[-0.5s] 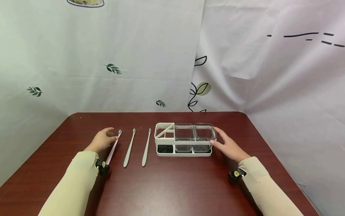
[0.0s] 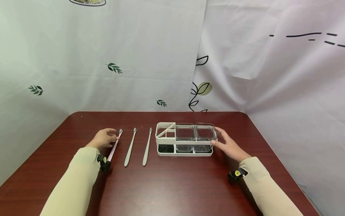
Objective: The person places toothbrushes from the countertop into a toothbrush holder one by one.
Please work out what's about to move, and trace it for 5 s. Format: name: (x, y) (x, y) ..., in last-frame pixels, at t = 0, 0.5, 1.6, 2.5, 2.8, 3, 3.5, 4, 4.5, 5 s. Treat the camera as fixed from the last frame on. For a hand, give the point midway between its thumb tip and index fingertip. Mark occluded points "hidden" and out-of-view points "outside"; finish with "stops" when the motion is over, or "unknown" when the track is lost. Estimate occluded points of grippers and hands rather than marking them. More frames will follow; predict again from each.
pink toothbrush: (114, 147) (114, 147) (116, 146) (115, 144) (115, 141) (117, 139) (121, 135) (127, 130) (136, 127) (144, 121)
left hand: (112, 136) (112, 136) (114, 140) (114, 138) (114, 134) (115, 131) (118, 123) (124, 115) (132, 110) (137, 105)

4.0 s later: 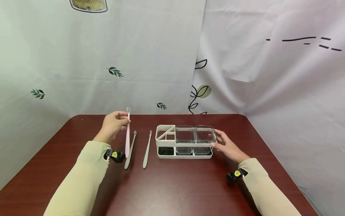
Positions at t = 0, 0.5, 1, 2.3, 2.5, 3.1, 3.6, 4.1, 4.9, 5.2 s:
pink toothbrush: (128, 133) (137, 129) (144, 124) (162, 116) (164, 118) (168, 124) (170, 128) (172, 132) (173, 133) (174, 134)
left hand: (124, 118) (132, 113) (137, 108) (154, 105) (157, 107) (163, 117) (167, 120) (169, 123) (171, 124) (171, 125)

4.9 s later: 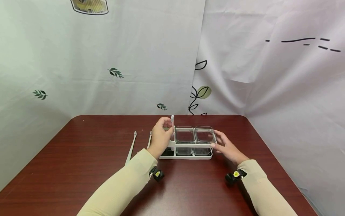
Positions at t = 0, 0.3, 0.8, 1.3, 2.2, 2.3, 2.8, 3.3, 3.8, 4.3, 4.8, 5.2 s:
left hand: (171, 125) (171, 125) (172, 125) (170, 124) (151, 117) (149, 116) (139, 116) (131, 120) (126, 125) (126, 128) (128, 133) (128, 135)

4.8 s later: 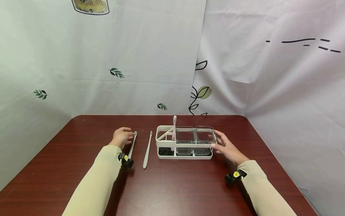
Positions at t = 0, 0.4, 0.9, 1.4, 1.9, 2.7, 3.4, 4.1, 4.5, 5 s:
pale gray-green toothbrush: (132, 150) (132, 150) (132, 150) (131, 150) (132, 150) (132, 149) (134, 143) (135, 137) (139, 133) (144, 131)
left hand: (128, 133) (128, 135) (130, 138) (130, 139) (131, 141) (132, 140) (132, 134) (132, 123) (136, 119) (142, 115)

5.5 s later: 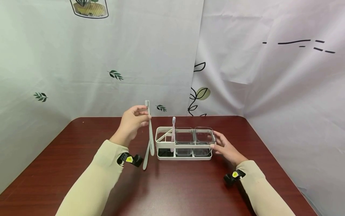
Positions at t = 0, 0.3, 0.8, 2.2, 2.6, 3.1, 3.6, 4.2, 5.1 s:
pale gray-green toothbrush: (150, 128) (153, 125) (156, 121) (165, 123) (166, 127) (167, 131) (167, 134) stops
left hand: (145, 112) (147, 109) (146, 108) (160, 114) (162, 117) (163, 122) (163, 126) (164, 127) (158, 124)

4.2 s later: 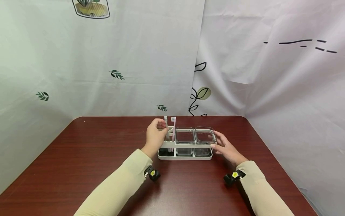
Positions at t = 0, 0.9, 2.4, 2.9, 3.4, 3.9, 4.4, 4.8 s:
left hand: (164, 127) (159, 124) (137, 120) (138, 124) (142, 127) (144, 131) (146, 135) (147, 136)

